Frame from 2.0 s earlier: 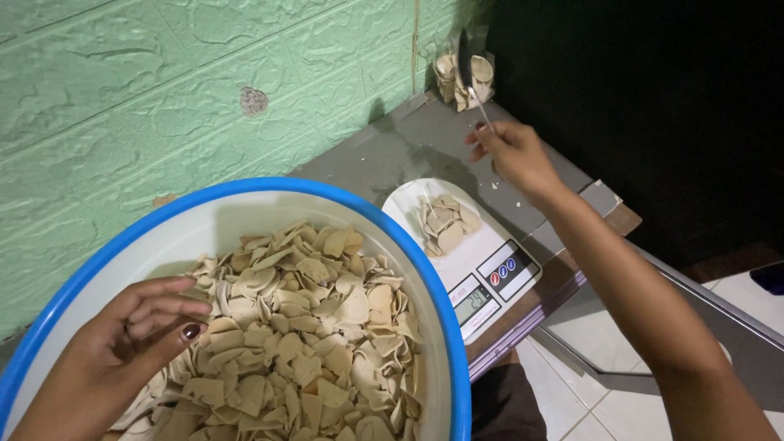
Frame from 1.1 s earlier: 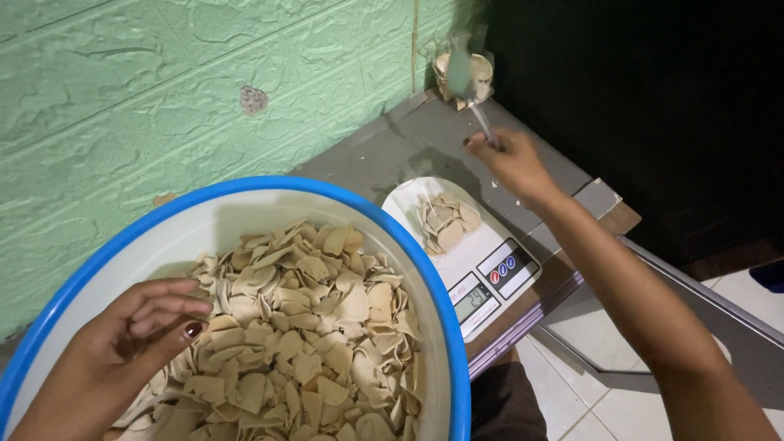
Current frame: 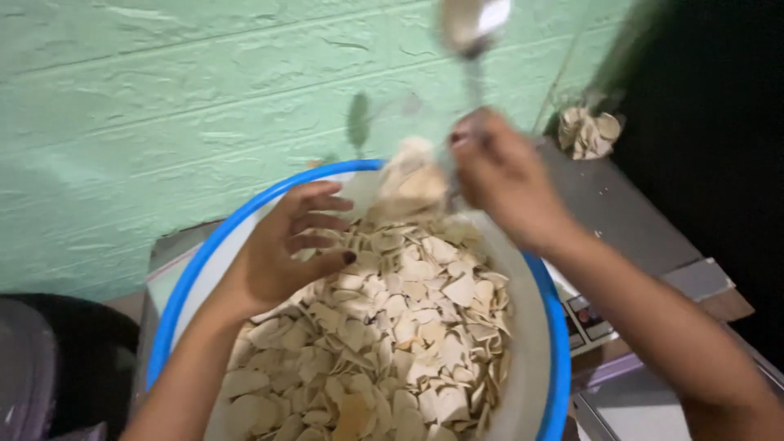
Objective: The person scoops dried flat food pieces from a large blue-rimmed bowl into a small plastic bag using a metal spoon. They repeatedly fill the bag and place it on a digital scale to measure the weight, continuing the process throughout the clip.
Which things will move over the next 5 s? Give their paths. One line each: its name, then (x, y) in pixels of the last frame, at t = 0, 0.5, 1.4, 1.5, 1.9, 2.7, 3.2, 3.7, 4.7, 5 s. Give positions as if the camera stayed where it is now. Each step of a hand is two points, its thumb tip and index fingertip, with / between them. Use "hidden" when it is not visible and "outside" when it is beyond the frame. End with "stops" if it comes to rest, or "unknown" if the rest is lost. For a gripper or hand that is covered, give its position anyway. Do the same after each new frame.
metal spoon: (473, 61) (343, 123) (357, 271) (356, 275) (363, 283) (373, 276) (359, 280) (368, 288) (365, 276) (379, 226)
small plastic bag of dried chips: (412, 178) (317, 208) (278, 204) (278, 207) (281, 208) (289, 212) (292, 213) (289, 214) (291, 216) (309, 240)
left hand: (348, 256)/(338, 191) (350, 243)/(327, 207) (308, 236)/(288, 186) (313, 236)/(290, 190) (310, 236)/(282, 191) (315, 244)/(293, 197) (319, 243)/(297, 196) (316, 245)/(294, 198) (319, 246)/(297, 199) (319, 274)/(315, 218)
right hand: (460, 141)/(455, 148) (388, 149)/(378, 161) (369, 254)/(379, 243) (362, 260)/(376, 252) (366, 267)/(384, 255) (378, 260)/(395, 244) (354, 259)/(370, 251) (376, 276)/(386, 263) (364, 255)/(384, 245) (380, 191)/(410, 195)

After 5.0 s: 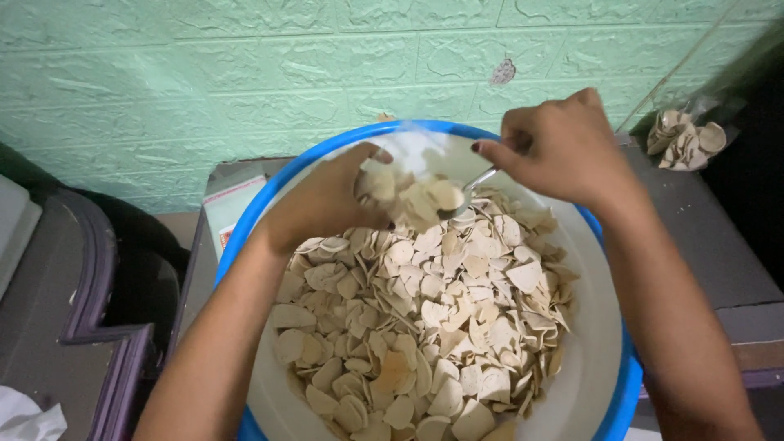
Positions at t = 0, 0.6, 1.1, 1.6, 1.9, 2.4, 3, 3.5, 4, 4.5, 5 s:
metal spoon: (469, 187) (467, 175) (459, 169) (456, 166) (456, 185) (449, 189) (449, 181) (456, 169) (455, 159) (467, 98) (457, 107)
small plastic bag of dried chips: (394, 190) (415, 206) (417, 199) (416, 200) (420, 203) (420, 211) (417, 201) (418, 197) (409, 189) (405, 150) (413, 174)
left hand: (400, 228)/(399, 168) (401, 257)/(413, 199) (407, 253)/(417, 198) (422, 244)/(419, 188) (420, 237)/(413, 184) (436, 261)/(418, 201) (446, 239)/(418, 188) (435, 234)/(427, 185) (422, 212)/(416, 185) (429, 176)/(415, 145) (449, 203)/(434, 142)
right hand: (481, 148)/(511, 159) (485, 131)/(527, 147) (479, 126)/(523, 151) (484, 129)/(515, 148) (472, 146)/(507, 162) (461, 153)/(493, 165) (471, 140)/(502, 158) (487, 132)/(516, 153) (487, 107)/(513, 137) (511, 101)/(496, 143) (428, 157)/(433, 152)

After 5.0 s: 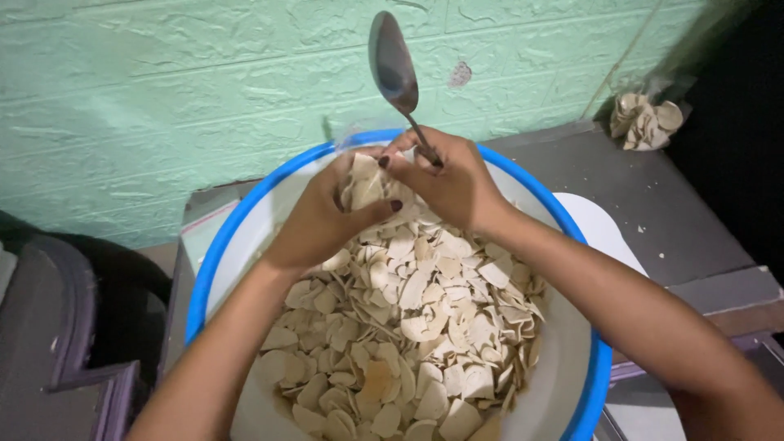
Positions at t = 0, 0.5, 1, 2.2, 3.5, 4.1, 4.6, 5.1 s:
metal spoon: (405, 111) (522, 138) (604, 157) (602, 165) outside (381, 73) (383, 165) (384, 189)
small plastic bag of dried chips: (371, 180) (533, 103) (589, 236) (572, 245) (477, 106) (355, 189) (359, 214) (361, 215)
left hand: (406, 205)/(388, 147) (345, 191)/(345, 146) (329, 199)/(334, 165) (332, 207)/(339, 179) (349, 215)/(336, 160) (385, 226)/(364, 164) (366, 252)/(359, 181) (363, 270)/(364, 200)
right hand: (384, 162)/(389, 157) (596, 43)/(575, 74) (601, 194)/(596, 208) (595, 200)/(594, 211) (531, 67)/(537, 69) (423, 90)/(419, 115) (397, 151)/(417, 141) (401, 172)/(415, 163)

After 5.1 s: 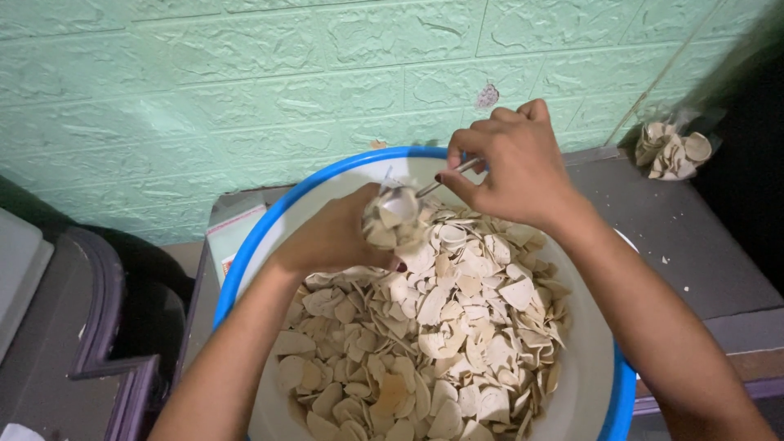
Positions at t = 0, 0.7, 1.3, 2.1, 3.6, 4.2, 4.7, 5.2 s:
metal spoon: (420, 194) (418, 203) (424, 202) (444, 127) (631, 185) (625, 186) (680, 177) (586, 215)
small plastic bag of dried chips: (396, 218) (393, 218) (394, 218) (385, 184) (615, 263) (598, 272) (598, 272) (590, 271)
left hand: (395, 270)/(398, 204) (399, 267)/(400, 211) (409, 260)/(406, 208) (420, 224)/(405, 165) (360, 212)/(363, 169) (362, 226)/(372, 184) (364, 226)/(374, 189) (369, 226)/(378, 189)
right hand: (438, 178)/(451, 170) (433, 192)/(451, 181) (434, 185)/(457, 176) (493, 101)/(489, 145) (632, 231)/(624, 232) (626, 216)/(615, 223) (681, 216)/(672, 219) (601, 243)/(602, 252)

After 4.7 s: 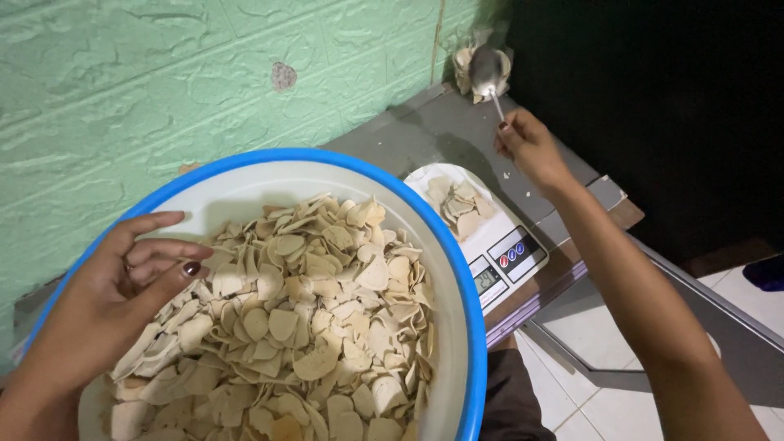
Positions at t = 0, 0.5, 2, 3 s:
metal spoon: (492, 93) (434, 156) (528, 54) outside
small plastic bag of dried chips: (461, 205) (455, 207) (501, 90) hidden
left hand: (186, 269)/(185, 221) (191, 267)/(189, 220) (196, 297)/(200, 253) (126, 221)/(92, 174)
right hand: (506, 129)/(500, 134) (453, 178)/(460, 184) (531, 83)/(526, 78) outside/(480, 10)

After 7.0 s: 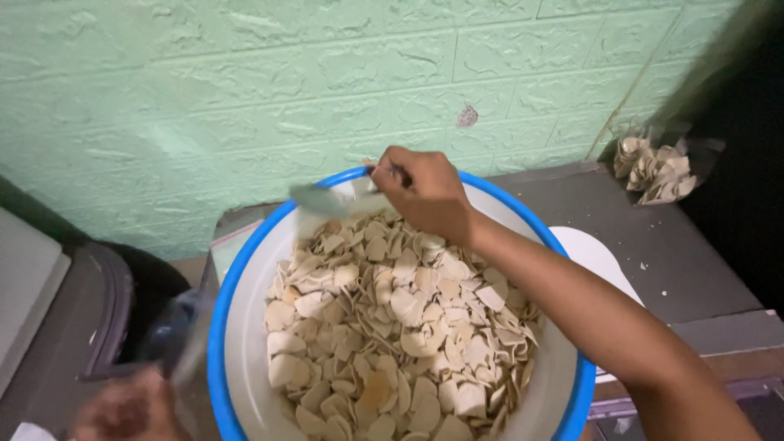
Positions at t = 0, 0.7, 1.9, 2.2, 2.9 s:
metal spoon: (347, 196) (472, 109) (422, 192) (423, 187) (384, 257)
empty clear plastic bag: (184, 343) (384, 192) (405, 233) (403, 230) (408, 256)
left hand: (157, 368)/(116, 396) (365, 205)/(332, 168) (395, 261)/(394, 220) (402, 262)/(384, 228) (407, 267)/(413, 234)
right hand: (376, 170)/(378, 189) (435, 182)/(429, 174) (432, 235)/(433, 228) (439, 227)/(432, 228) (420, 262)/(407, 247)

